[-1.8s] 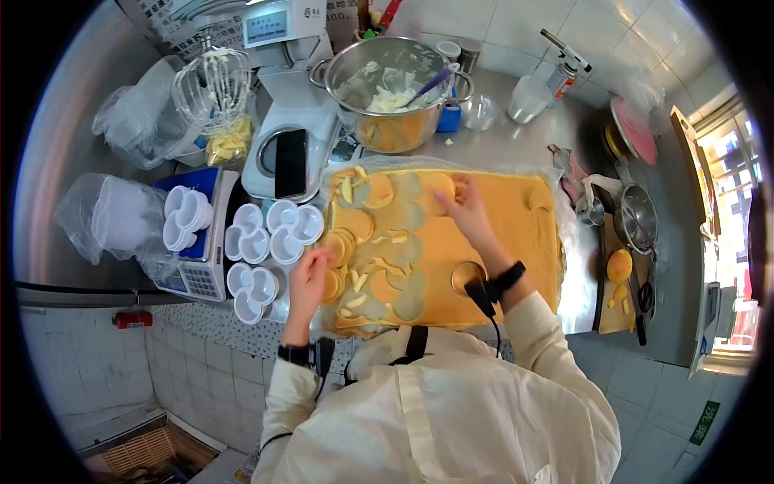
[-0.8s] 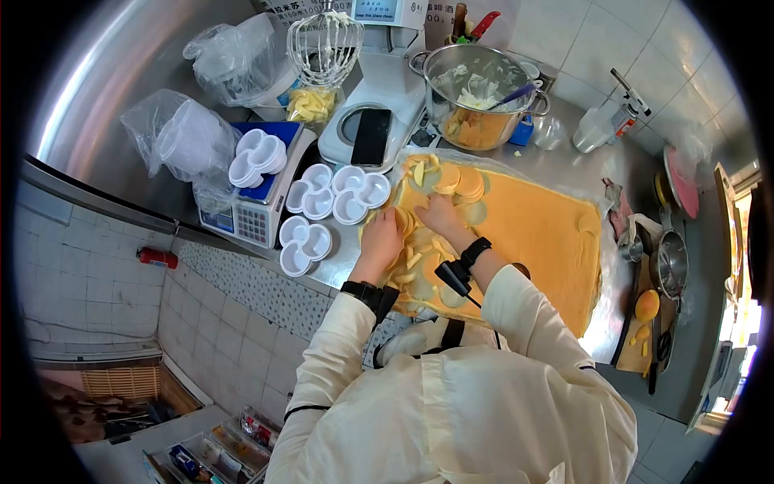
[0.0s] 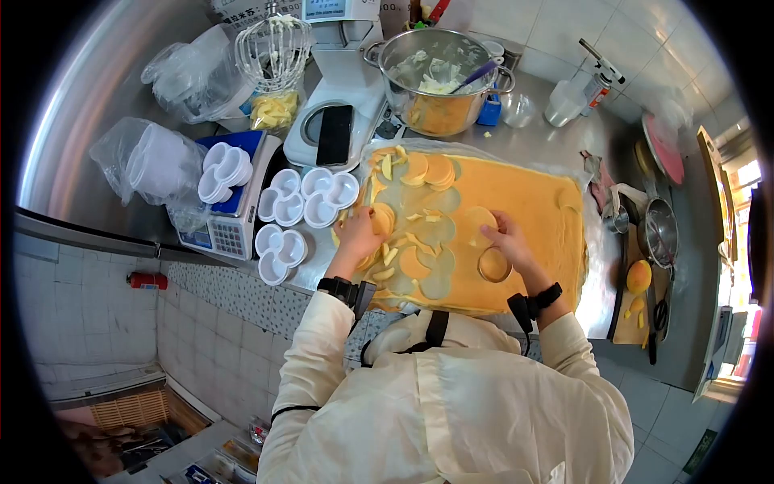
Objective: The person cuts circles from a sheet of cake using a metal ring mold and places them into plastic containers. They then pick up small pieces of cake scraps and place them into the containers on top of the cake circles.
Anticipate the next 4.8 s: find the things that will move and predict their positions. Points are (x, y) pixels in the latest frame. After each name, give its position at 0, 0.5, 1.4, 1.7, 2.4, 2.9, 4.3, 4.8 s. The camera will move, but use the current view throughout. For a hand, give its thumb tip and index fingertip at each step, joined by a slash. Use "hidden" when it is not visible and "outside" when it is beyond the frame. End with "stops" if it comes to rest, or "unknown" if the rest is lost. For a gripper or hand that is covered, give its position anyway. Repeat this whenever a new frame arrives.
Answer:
stack of round cake slices: (478, 224) (488, 208) (488, 208) (488, 208) (483, 214) (416, 204) (419, 198) (412, 202)
stack of round cake slices: (379, 219) (336, 233) (398, 200) (390, 199) (392, 194) stops
left hand: (387, 236)/(370, 211) (340, 240)/(337, 219) (398, 187)/(404, 190) (393, 188)/(396, 191) (402, 200)/(381, 183) (399, 208)/(379, 169) (411, 215)/(415, 197) (352, 220)/(344, 201)
right hand: (480, 229)/(478, 213) (427, 220)/(428, 201) (462, 209)/(462, 201) (396, 243)/(396, 223) (473, 214)/(491, 193) (415, 191)/(417, 187) (421, 200)/(422, 193) (493, 179)/(497, 168)

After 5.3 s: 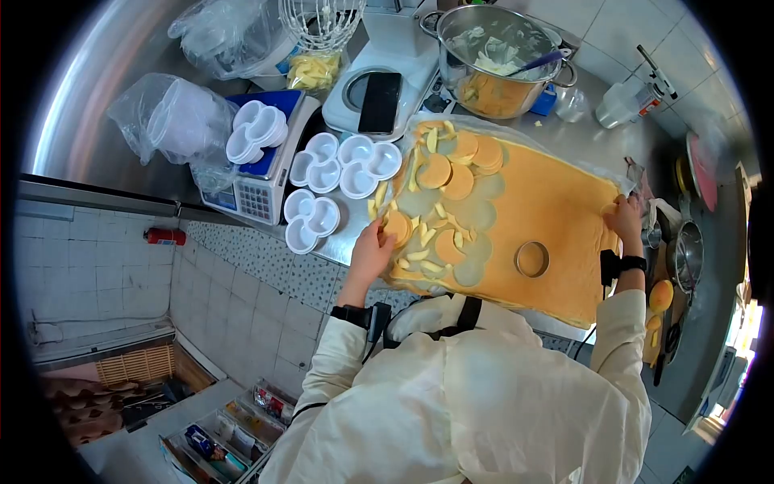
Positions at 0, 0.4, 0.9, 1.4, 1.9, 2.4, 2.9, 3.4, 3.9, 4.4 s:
stack of round cake slices: (395, 229) (398, 236) (394, 238) (429, 219) (486, 189) (474, 190) stops
stack of crescent-topped cake slices: (450, 246) (450, 246) (450, 246) (450, 246) (450, 246) (449, 249) (452, 248) (451, 247) (437, 228) (423, 235)
left hand: (392, 233)/(380, 215) (407, 250)/(385, 224) (402, 250)/(385, 223) (435, 226)/(436, 205) (442, 242)/(438, 229) (450, 255)/(439, 225) (455, 259)/(447, 233) (436, 235)/(442, 232) (425, 233)/(426, 212) (403, 225)/(419, 217)
right hand: (614, 212)/(617, 198) (544, 206)/(546, 196) (458, 235)/(455, 213) (438, 223)/(437, 190) (491, 176)/(502, 174) (480, 178)/(492, 174) (458, 262)/(468, 253) (461, 241)/(466, 238) (449, 226)/(447, 203) (441, 242)/(436, 221)

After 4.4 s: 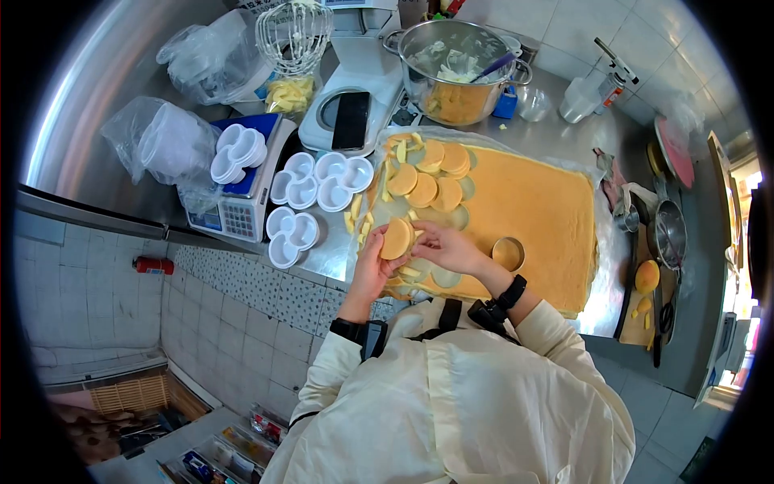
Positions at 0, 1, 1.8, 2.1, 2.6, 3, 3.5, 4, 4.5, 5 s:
metal ring mold: (508, 253) (508, 253) (508, 253) (511, 250) (489, 164) (520, 176) (498, 164) (485, 157) stops
stack of crescent-topped cake slices: (397, 238) (352, 259) (428, 229) stops
left hand: (376, 230)/(391, 223) (341, 256)/(353, 248) (431, 231)/(424, 219) (411, 223)/(410, 215) (354, 235)/(355, 230) (468, 174)/(478, 158) (456, 171)/(465, 161) (369, 192)/(370, 179) (427, 150)/(415, 141) (443, 152)/(433, 144)
right hand: (413, 243)/(408, 224) (399, 238)/(400, 226) (525, 237)/(526, 228) (520, 243)/(525, 236) (503, 156)/(503, 156) (532, 173)/(530, 173) (512, 160)/(512, 158) (497, 150)/(497, 147) (530, 175)/(534, 160) (564, 212)/(560, 203)

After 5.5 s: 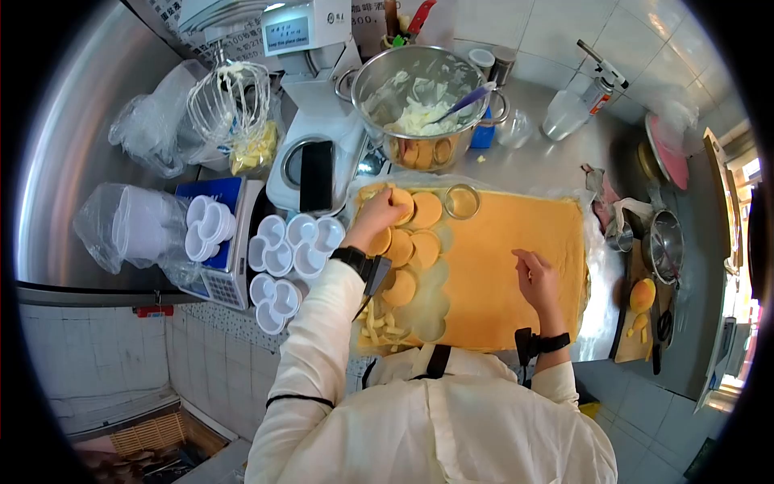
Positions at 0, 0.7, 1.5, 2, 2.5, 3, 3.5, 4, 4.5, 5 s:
metal ring mold: (461, 201) (462, 201) (460, 204) (459, 204) (459, 204) (455, 206) (452, 208) (460, 205) (429, 276) (466, 247)
round cake slice: hidden hidden hidden hidden hidden hidden hidden hidden (428, 277) (376, 314)
left hand: (406, 204)/(394, 197) (329, 297)/(335, 293) (335, 321)/(339, 317) (336, 314)/(339, 311) (334, 312)/(338, 310) (336, 315)/(339, 311) (336, 315)/(339, 311) (315, 318)/(320, 315) (373, 287)/(409, 286) (375, 306)/(387, 304)
right hand: (522, 259)/(517, 252) (471, 219)/(468, 213) (472, 225)/(466, 219) (473, 225)/(466, 219) (471, 224)/(465, 210) (435, 203)/(444, 169) (433, 205)/(442, 169) (453, 218)/(456, 181) (449, 282)/(449, 280) (471, 272)/(468, 268)

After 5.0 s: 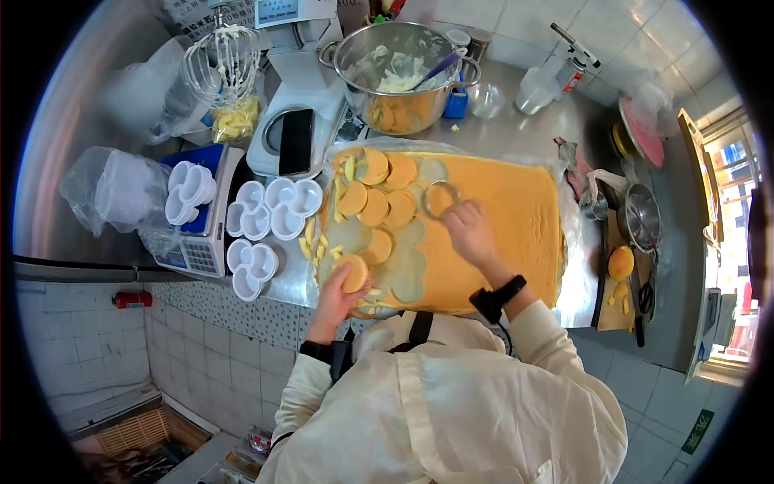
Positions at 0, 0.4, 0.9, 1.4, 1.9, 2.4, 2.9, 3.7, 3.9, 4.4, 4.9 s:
metal ring mold: (440, 200) (435, 199) (435, 195) (433, 197) (429, 198) (430, 199) (431, 200) (458, 203) (414, 267) (425, 252) (432, 233)
round cake slice: (352, 272) (296, 288) (301, 289) (302, 289) (301, 290) (301, 292) (294, 294) (335, 275) (348, 277) (379, 280) (301, 294)
left hand: (352, 263)/(363, 262) (287, 281)/(300, 275) (293, 281)/(308, 279) (292, 282)/(307, 279) (292, 282)/(305, 278) (293, 285)/(305, 282) (286, 286)/(298, 280) (317, 270)/(337, 257) (369, 249)/(394, 246) (373, 272)/(385, 266) (290, 285)/(303, 276)
right hand: (446, 225)/(443, 219) (442, 219)/(439, 214) (444, 213)/(439, 208) (442, 215)/(438, 210) (426, 175)/(435, 153) (405, 187)/(416, 155) (432, 177)/(447, 150) (472, 204)/(472, 187) (420, 283)/(418, 261) (424, 268)/(424, 235) (431, 247)/(435, 210)

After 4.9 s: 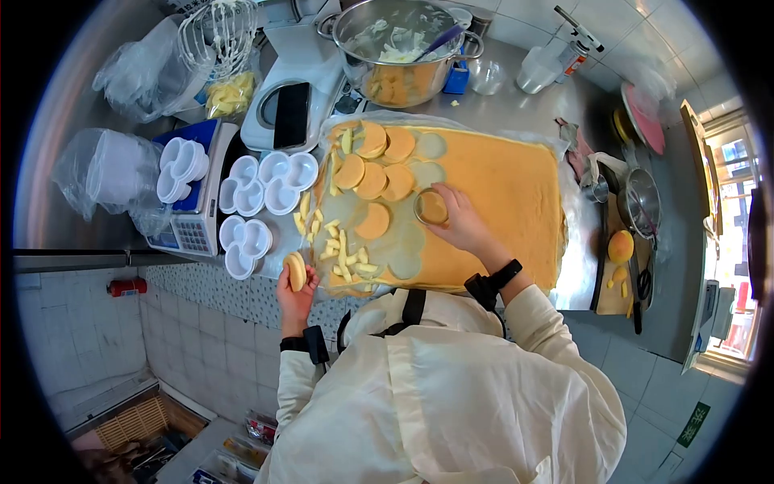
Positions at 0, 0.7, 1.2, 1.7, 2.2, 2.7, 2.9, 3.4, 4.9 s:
right hand: (431, 221)/(435, 183) (428, 222)/(436, 183) (428, 225)/(437, 179) (394, 192)/(420, 155) (445, 196)/(440, 185) (444, 197)/(436, 184) (444, 198)/(435, 185) (426, 174)/(427, 159) (397, 192)/(419, 157)

